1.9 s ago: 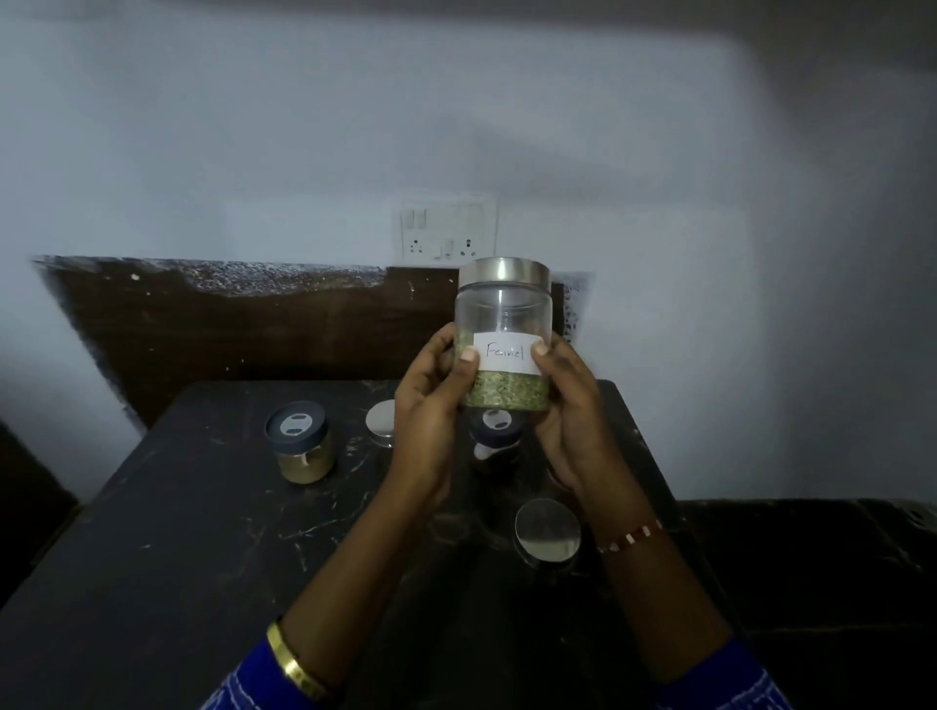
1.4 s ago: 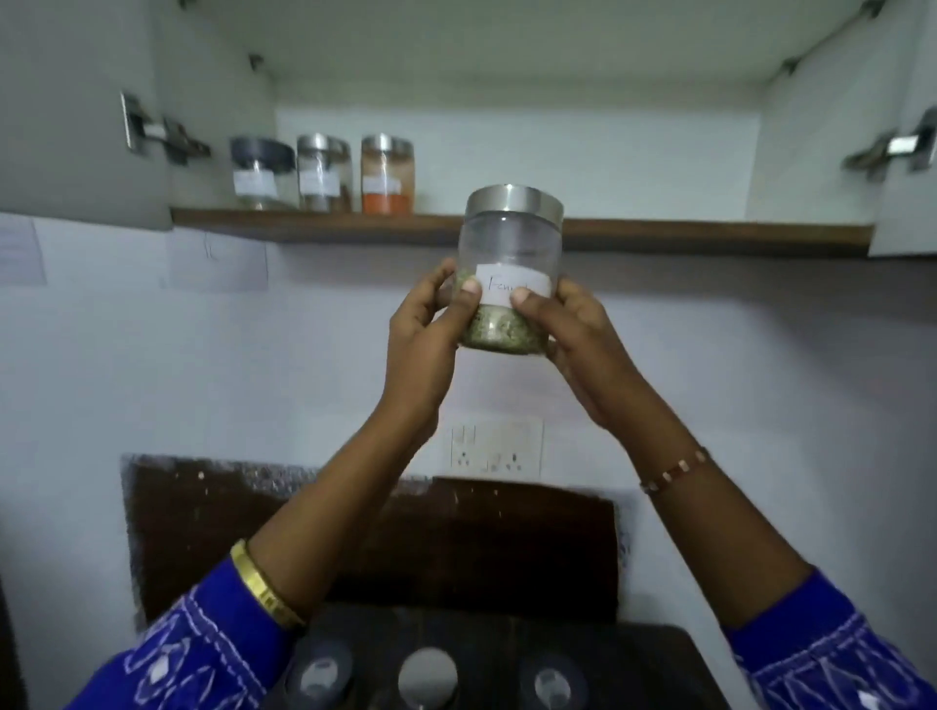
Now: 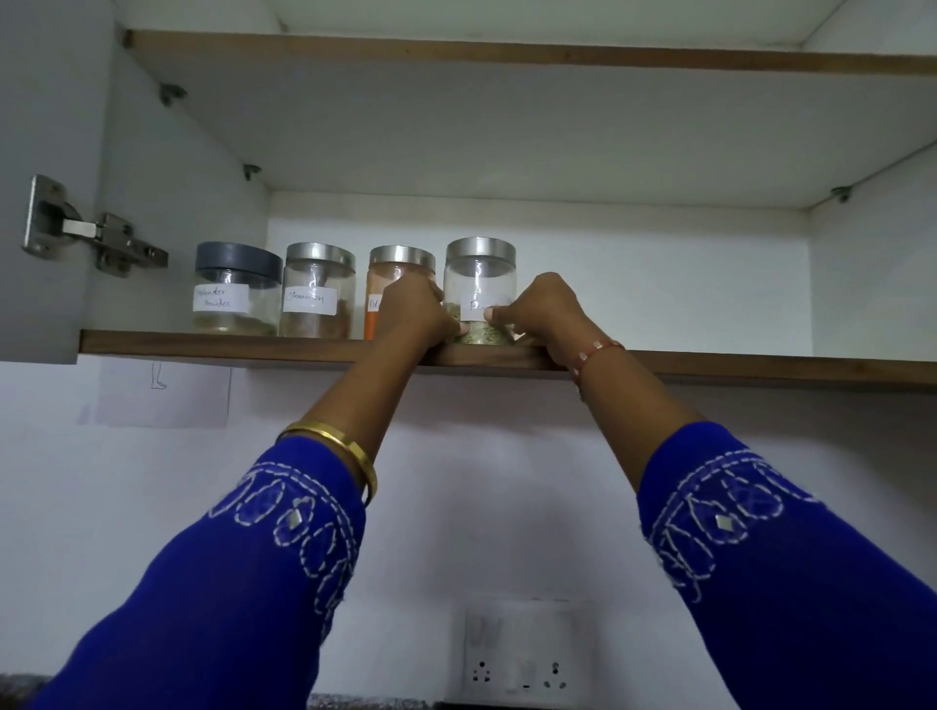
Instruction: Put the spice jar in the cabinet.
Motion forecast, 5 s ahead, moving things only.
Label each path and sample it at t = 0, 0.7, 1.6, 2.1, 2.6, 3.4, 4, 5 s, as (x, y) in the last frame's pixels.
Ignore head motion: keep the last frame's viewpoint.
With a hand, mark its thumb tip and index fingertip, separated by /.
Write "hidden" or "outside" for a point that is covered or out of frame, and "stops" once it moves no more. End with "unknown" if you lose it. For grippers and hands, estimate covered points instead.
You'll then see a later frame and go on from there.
steel-lidded black pepper jar: hidden hidden hidden hidden outside outside outside (593, 278)
left hand: (467, 330)/(439, 295) (441, 328)/(451, 289) outside unknown
right hand: (481, 313)/(517, 306) (540, 297)/(522, 290) outside unknown

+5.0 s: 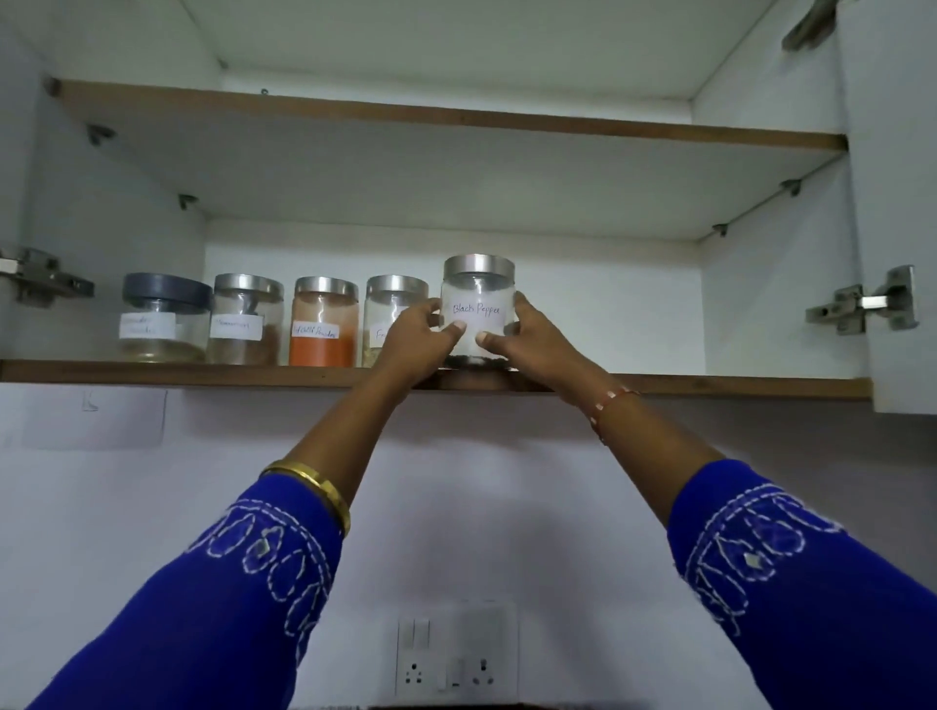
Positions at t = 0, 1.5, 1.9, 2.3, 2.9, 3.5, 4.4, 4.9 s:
left hand: (464, 323)/(453, 304) (497, 492)/(502, 458) outside outside outside outside outside outside
right hand: (475, 337)/(490, 301) (586, 551)/(604, 482) outside outside outside outside outside outside

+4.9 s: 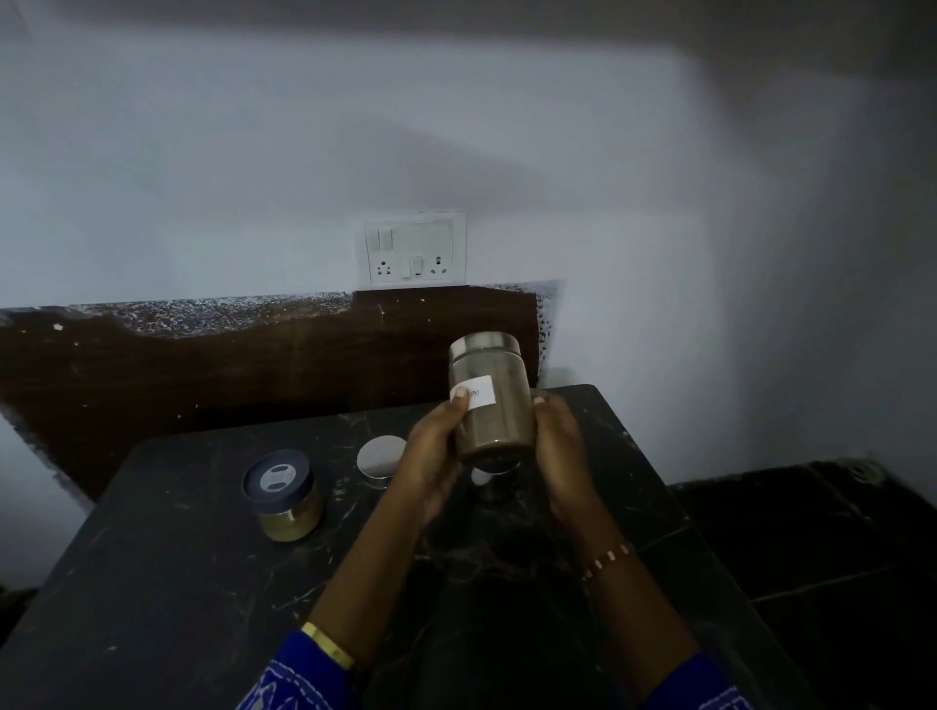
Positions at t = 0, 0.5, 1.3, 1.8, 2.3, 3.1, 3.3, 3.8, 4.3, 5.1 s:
steel-lidded cinnamon jar: (492, 398) (502, 381) (501, 313) outside outside outside outside outside stops
grey-lidded black pepper jar: (492, 480) (492, 480) (492, 480) (492, 480) (492, 480) (492, 480) (492, 480) (492, 480) (492, 480) (495, 450)
left hand: (467, 393)/(481, 397) (463, 386)/(468, 361) (464, 320)/(467, 291) outside outside outside outside outside (501, 279)/(511, 251) (447, 472)/(442, 453)
right hand: (534, 394)/(517, 390) (530, 391)/(512, 382) (521, 327)/(504, 314) outside outside outside outside outside (561, 316)/(566, 291) (489, 467)/(493, 440)

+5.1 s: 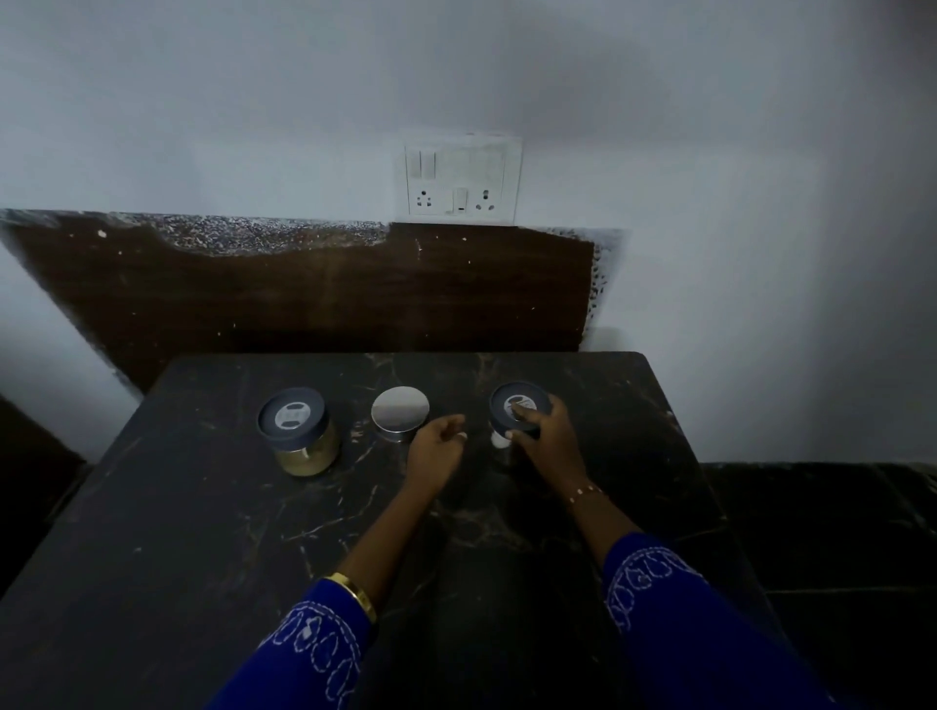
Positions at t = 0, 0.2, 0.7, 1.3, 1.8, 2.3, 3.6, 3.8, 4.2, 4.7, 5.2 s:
grey-lidded black pepper jar: (517, 422) (520, 442) (513, 413) (558, 369) (567, 340) (582, 234) outside outside outside outside outside
left hand: (461, 437)/(460, 415) (462, 440)/(449, 421) (465, 399)/(501, 416) (493, 380)/(501, 351) (514, 372)/(538, 334) (519, 268)/(545, 240) outside outside outside outside (423, 186)/(449, 135)
right hand: (509, 436)/(519, 407) (527, 431)/(534, 423) (571, 393)/(558, 387) (610, 367)/(581, 351) (634, 341)/(597, 323) (607, 252)/(595, 229) outside outside outside outside (504, 200)/(518, 140)

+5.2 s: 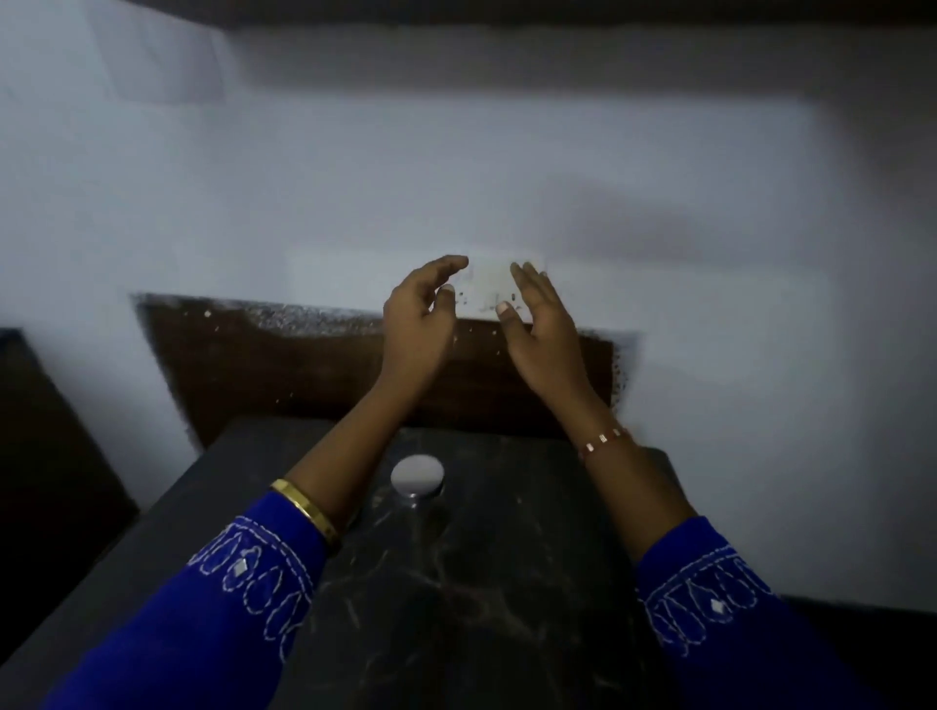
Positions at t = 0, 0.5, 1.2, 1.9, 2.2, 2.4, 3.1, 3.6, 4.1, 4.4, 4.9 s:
steel-lidded cloves jar: (417, 495) (417, 495) (403, 499) (407, 428) (427, 413) (445, 408) (425, 368) (642, 31) outside outside outside
left hand: (438, 290)/(460, 257) (351, 443)/(363, 420) (371, 464)/(380, 451) (380, 421)/(411, 429) (422, 416)/(422, 399) (420, 414)/(429, 393) (420, 378)/(436, 359) (599, 58)/(603, 40) outside outside outside
right hand: (499, 302)/(514, 261) (409, 475)/(427, 438) (380, 510)/(427, 469) (445, 413)/(456, 402) (461, 410)/(477, 403) (472, 411)/(466, 401) (464, 387)/(466, 365) (666, 68)/(699, 37) outside outside outside

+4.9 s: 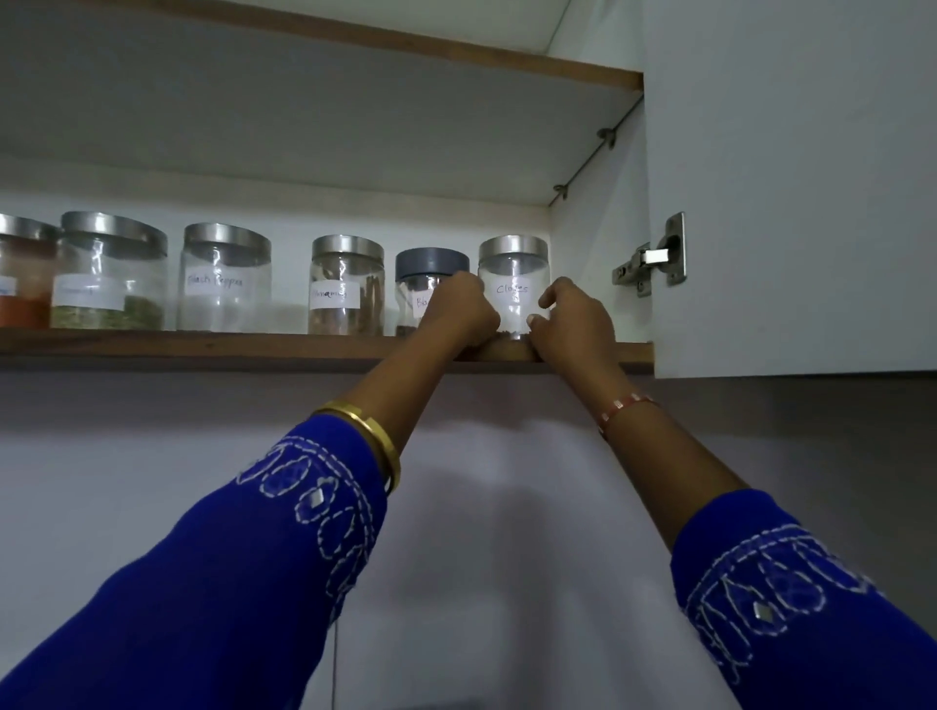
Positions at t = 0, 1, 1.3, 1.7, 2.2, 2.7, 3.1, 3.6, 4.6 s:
steel-lidded cloves jar: (512, 287) (492, 278) stops
grey-lidded garam masala jar: outside outside outside outside outside outside outside outside (303, 529)
left hand: (480, 317)/(482, 297) (263, 516)/(302, 463) outside outside outside outside outside outside (73, 632)/(140, 530)
right hand: (538, 312)/(548, 300) (368, 596)/(400, 521) outside outside unknown

